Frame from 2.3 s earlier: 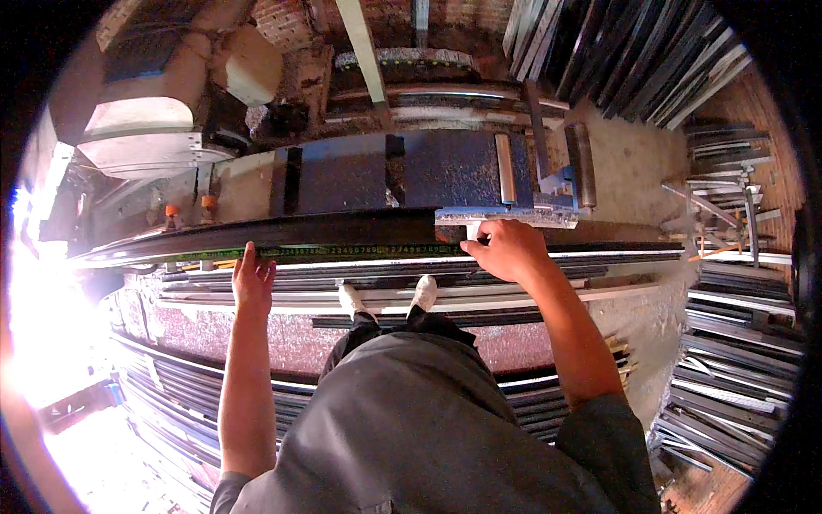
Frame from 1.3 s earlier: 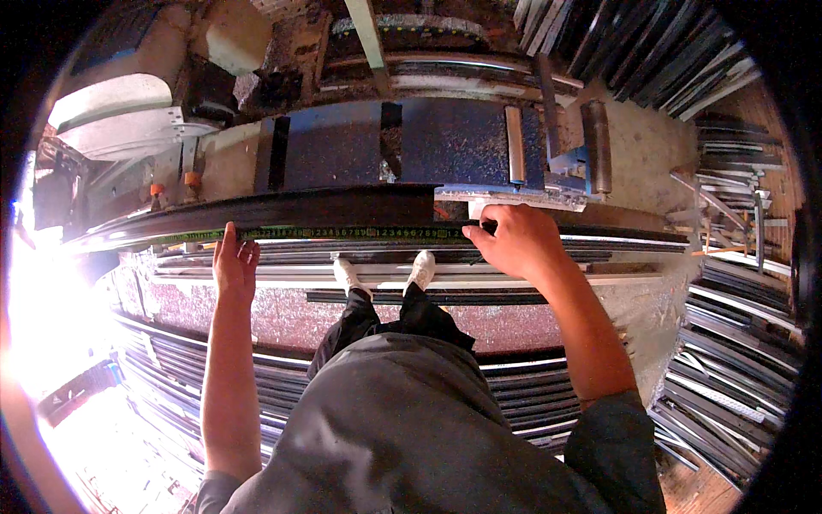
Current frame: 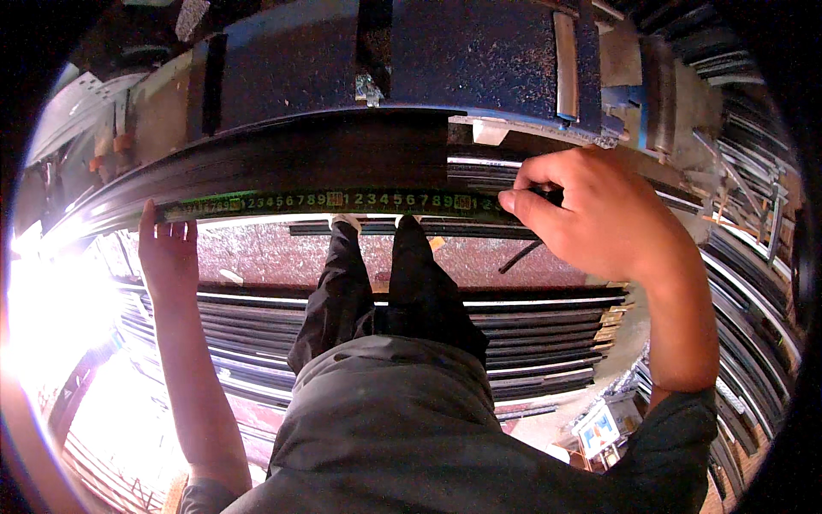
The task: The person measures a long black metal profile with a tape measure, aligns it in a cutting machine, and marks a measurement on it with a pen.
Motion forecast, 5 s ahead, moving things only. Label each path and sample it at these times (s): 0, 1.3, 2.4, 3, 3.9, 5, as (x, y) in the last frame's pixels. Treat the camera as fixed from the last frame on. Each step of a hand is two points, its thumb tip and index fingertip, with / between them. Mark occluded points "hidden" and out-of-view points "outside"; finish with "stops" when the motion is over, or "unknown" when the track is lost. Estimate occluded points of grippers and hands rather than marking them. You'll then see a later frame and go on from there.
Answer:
green and black tape measure: (347, 200) (343, 204) (125, 218) (112, 192) (220, 195) (282, 187)
left hand: (149, 207)/(158, 198) (147, 210)/(156, 195) (105, 212)/(118, 200) (71, 220)/(89, 206) (130, 193)/(152, 202) (141, 195)/(157, 206)
right hand: (516, 198)/(537, 201) (516, 198)/(543, 203) (530, 225)/(519, 201) (502, 161)/(503, 143) (422, 182)/(470, 160) (492, 193)/(527, 195)

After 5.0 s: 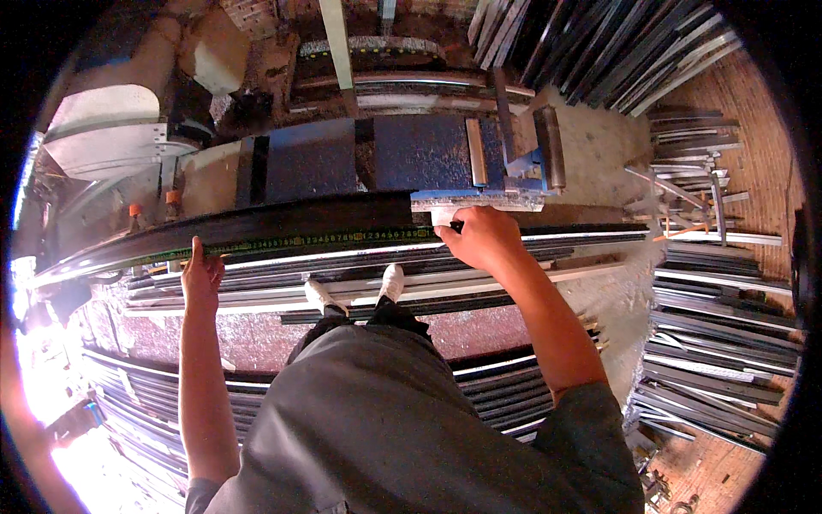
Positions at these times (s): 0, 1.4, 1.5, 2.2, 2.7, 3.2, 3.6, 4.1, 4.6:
green and black tape measure: (321, 239) (249, 227) (268, 206) (333, 234) (340, 236) (342, 235) (350, 235) (353, 234) (239, 240)
left hand: (196, 240)/(206, 253) (225, 220)/(243, 239) (244, 199)/(257, 219) (202, 231)/(212, 246) (204, 232)/(214, 247) (311, 262)/(286, 217) (295, 239)/(305, 216) (296, 239)/(307, 217) (252, 263)/(207, 276)
right hand: (440, 230)/(461, 231) (462, 225)/(480, 220) (478, 226)/(487, 215) (460, 228)/(478, 227) (465, 228)/(479, 229) (464, 227)/(477, 227) (463, 226)/(477, 226) (465, 223)/(479, 223) (483, 226)/(491, 220)

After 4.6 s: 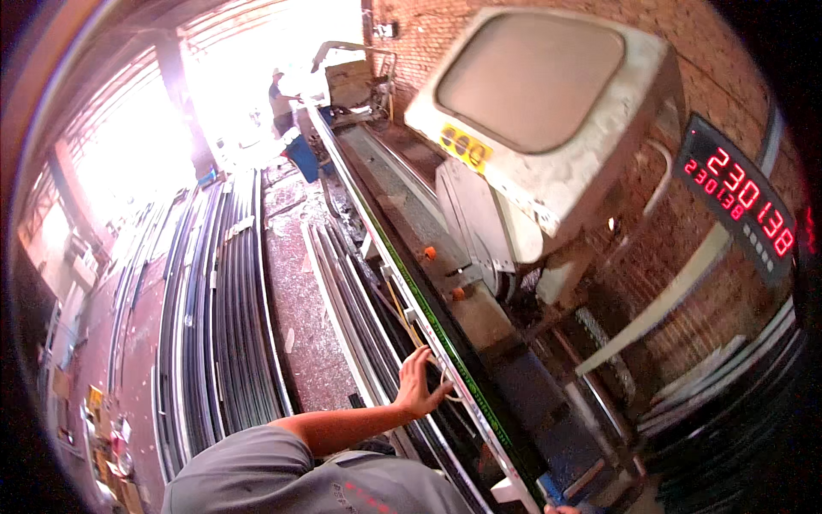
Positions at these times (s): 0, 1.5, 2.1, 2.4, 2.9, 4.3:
green and black tape measure: (452, 360) (360, 245) (363, 258) (356, 254) (362, 281) (300, 340)
left hand: (452, 384)/(427, 350) (355, 225)/(363, 227) (354, 228)/(361, 231) (347, 229)/(355, 232) (353, 250)/(359, 254) (282, 284)/(298, 295)
right hand: (549, 507)/(552, 510) (485, 456)/(488, 463) (472, 462)/(475, 462) (474, 466)/(477, 464) (464, 460)/(477, 455) (327, 447)/(337, 449)

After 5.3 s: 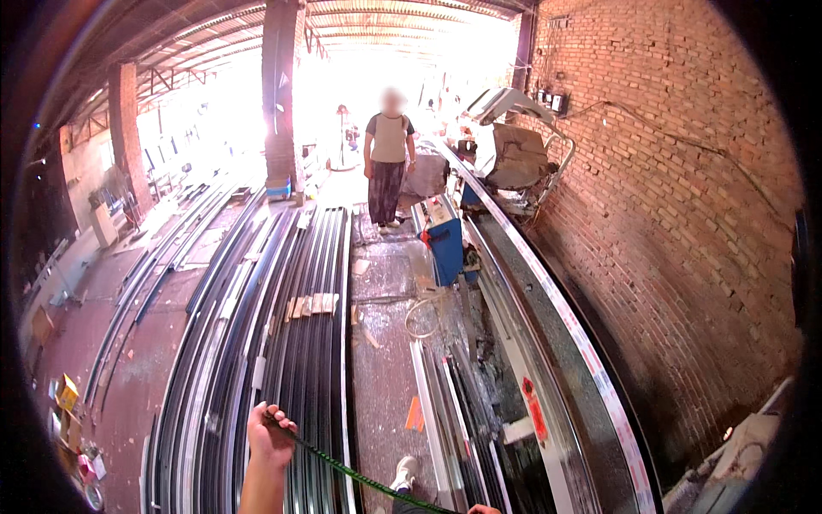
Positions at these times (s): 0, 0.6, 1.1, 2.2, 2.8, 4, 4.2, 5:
green and black tape measure: (360, 477) (356, 274) (367, 207) (401, 160) (426, 151) (437, 118) stops
left hand: (262, 403)/(271, 411) (310, 206)/(321, 209) (342, 159)/(349, 159) (390, 133)/(396, 135) (416, 131)/(420, 133) (438, 116)/(439, 115) stops
right hand: outside (443, 344)/(444, 345) (421, 267)/(423, 269) (421, 195)/(422, 197) (441, 177)/(441, 179) unknown

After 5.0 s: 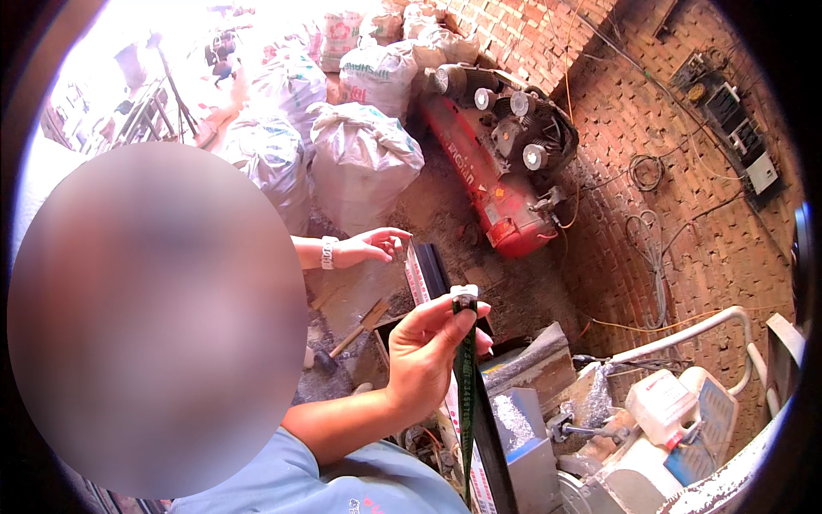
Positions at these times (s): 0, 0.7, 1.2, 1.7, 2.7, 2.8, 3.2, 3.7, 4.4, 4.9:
green and black tape measure: (465, 392) (440, 362) (433, 359) (432, 360) (436, 363) (437, 363) (436, 359) (436, 361) (448, 359) (452, 361)
left hand: (459, 319)/(460, 291) (409, 246)/(418, 249) (393, 240)/(397, 246) (395, 237)/(398, 242) (410, 241)/(406, 253) (412, 242)/(407, 254) (412, 242)/(407, 254) (413, 243)/(407, 256) (423, 257)/(416, 270) (425, 256)/(419, 269)

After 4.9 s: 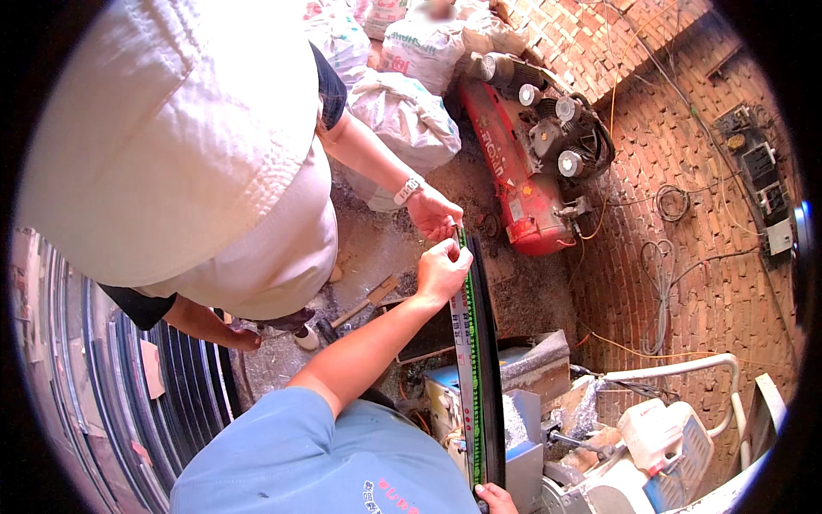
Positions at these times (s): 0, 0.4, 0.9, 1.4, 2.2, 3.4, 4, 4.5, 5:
green and black tape measure: (475, 360) (475, 359) (475, 361) (475, 360) (470, 359) (460, 372) (461, 363) stops
right hand: (478, 490)/(473, 490) (478, 489)/(474, 491) (478, 489)/(474, 490) (477, 489)/(474, 490) (476, 489)/(471, 491) (462, 488)/(473, 481) stops

